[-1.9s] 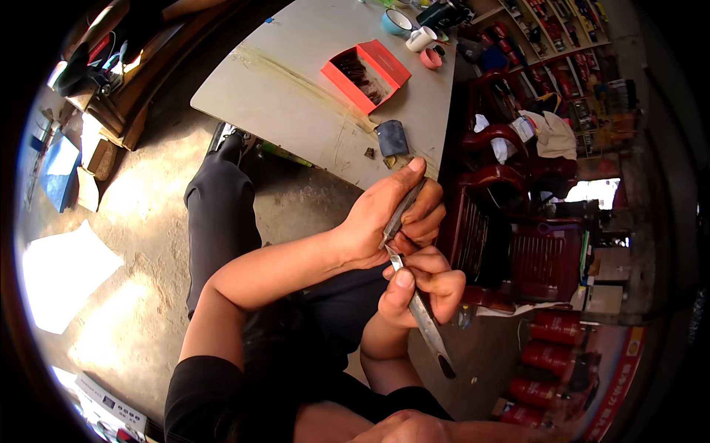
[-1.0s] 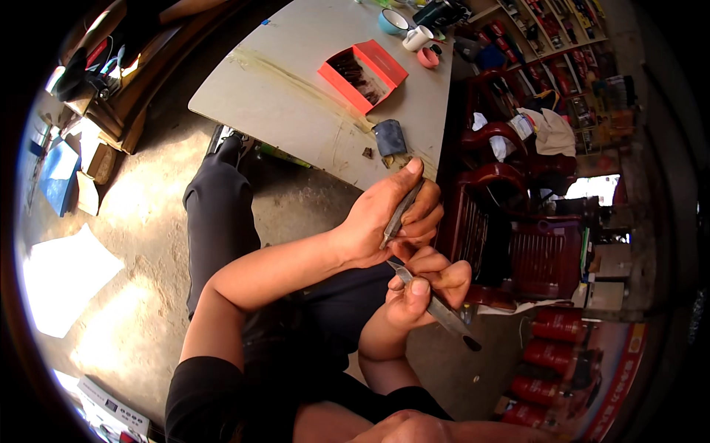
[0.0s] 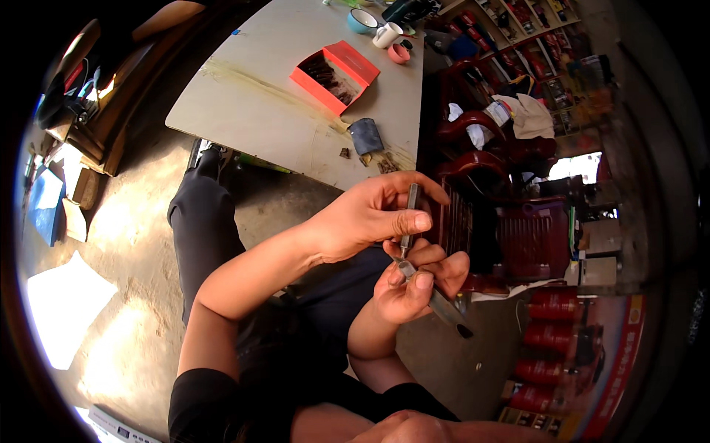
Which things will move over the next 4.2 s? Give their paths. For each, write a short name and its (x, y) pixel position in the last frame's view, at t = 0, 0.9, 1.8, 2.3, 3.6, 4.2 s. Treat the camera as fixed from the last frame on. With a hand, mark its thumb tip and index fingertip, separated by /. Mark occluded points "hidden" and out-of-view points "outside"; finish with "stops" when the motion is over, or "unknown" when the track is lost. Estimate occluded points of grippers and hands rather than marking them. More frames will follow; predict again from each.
dark square metal punch: (410, 208) (384, 207) (378, 199) (384, 198) (387, 195) (382, 192)
flat steel carving knife: (436, 299) (402, 315) (405, 314) (401, 311) (403, 306) (399, 304)
left hand: (436, 215)/(441, 205) (394, 147)/(402, 204) (383, 143)/(394, 199) (386, 144)/(402, 201) (386, 147)/(408, 197) (382, 143)/(394, 194)
right hand: (427, 276)/(431, 267) (385, 282)/(413, 279) (382, 272)/(402, 274) (381, 270)/(405, 273) (383, 262)/(405, 269) (383, 261)/(401, 268)

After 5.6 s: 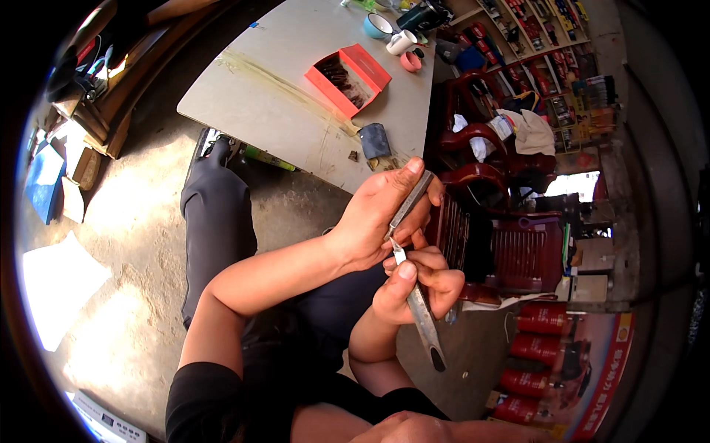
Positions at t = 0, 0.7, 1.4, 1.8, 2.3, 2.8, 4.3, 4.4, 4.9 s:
right hand: (409, 265)/(421, 270) (427, 278)/(431, 280) (409, 273)/(423, 277) (405, 268)/(419, 272) (401, 269)/(419, 277) (409, 267)/(426, 274) (403, 257)/(420, 267) stops

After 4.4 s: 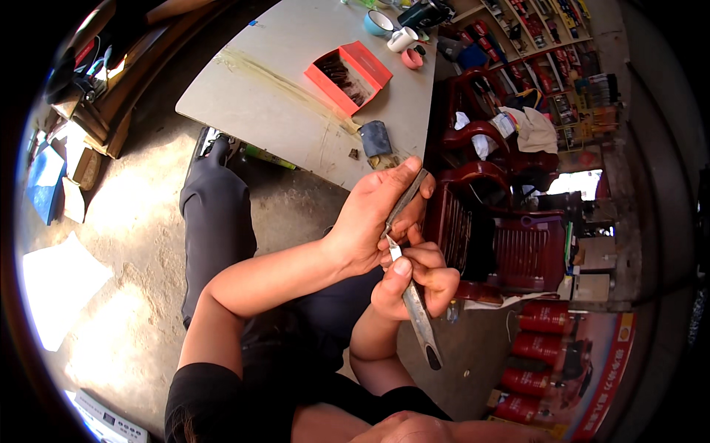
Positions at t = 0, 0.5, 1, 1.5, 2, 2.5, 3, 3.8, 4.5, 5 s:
right hand: (401, 259)/(418, 269) (403, 257)/(420, 267) (406, 256)/(421, 266) (404, 252)/(420, 265) (404, 255)/(421, 265) (412, 259)/(425, 268) (404, 257)/(418, 267) (405, 254)/(418, 265) (407, 254)/(421, 266) (416, 260)/(425, 267)

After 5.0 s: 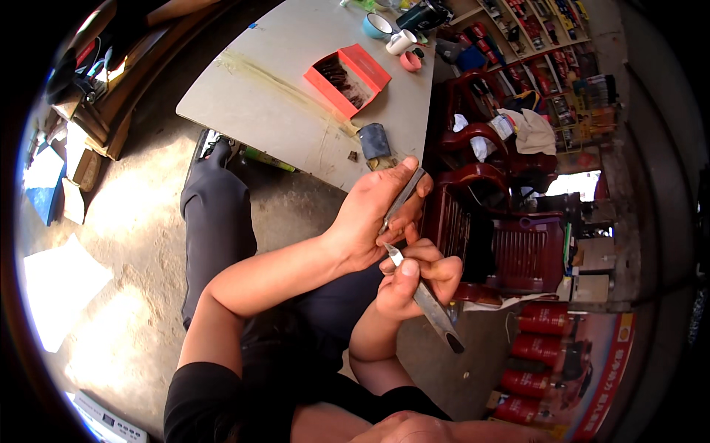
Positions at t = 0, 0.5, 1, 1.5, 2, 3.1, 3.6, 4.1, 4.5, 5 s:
left hand: (406, 155)/(423, 196) (414, 161)/(438, 203) (413, 163)/(435, 207) (407, 159)/(430, 203) (410, 156)/(437, 199) (410, 156)/(430, 198) (410, 159)/(425, 196) stops
right hand: (413, 261)/(422, 267) (418, 267)/(428, 272) (408, 265)/(422, 271) (424, 272)/(432, 274) (411, 267)/(424, 273) (401, 257)/(416, 267) (395, 254)/(412, 267) (400, 255)/(415, 267) (397, 253)/(413, 263) (410, 260)/(419, 269)

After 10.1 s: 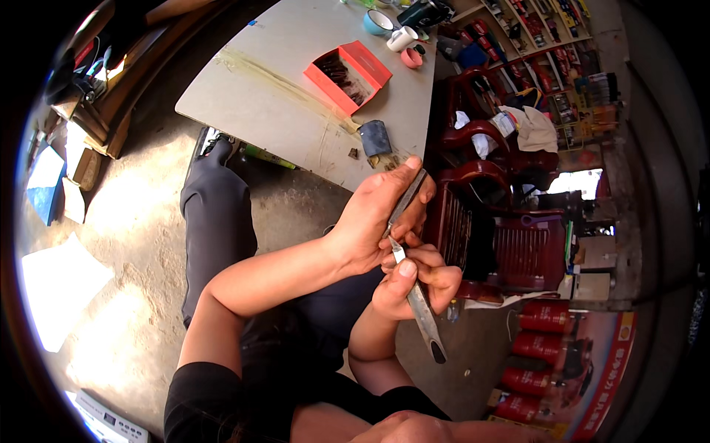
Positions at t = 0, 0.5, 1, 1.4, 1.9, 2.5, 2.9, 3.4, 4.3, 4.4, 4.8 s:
flat steel carving knife: (417, 300) (417, 298) (412, 295) (416, 297) (416, 296) (440, 297) (419, 305) (415, 304) (422, 301) (421, 300) (426, 303)
left hand: (409, 155)/(422, 201) (410, 153)/(418, 199) (405, 154)/(417, 196) (406, 155)/(419, 197) (405, 154)/(418, 195) (413, 156)/(436, 197) stops
right hand: (405, 261)/(418, 268) (408, 260)/(418, 266) (402, 255)/(416, 264) (404, 256)/(418, 264) (405, 255)/(417, 265) (441, 270)/(438, 269) (413, 267)/(424, 273) (407, 264)/(420, 270) (413, 261)/(425, 268) stops

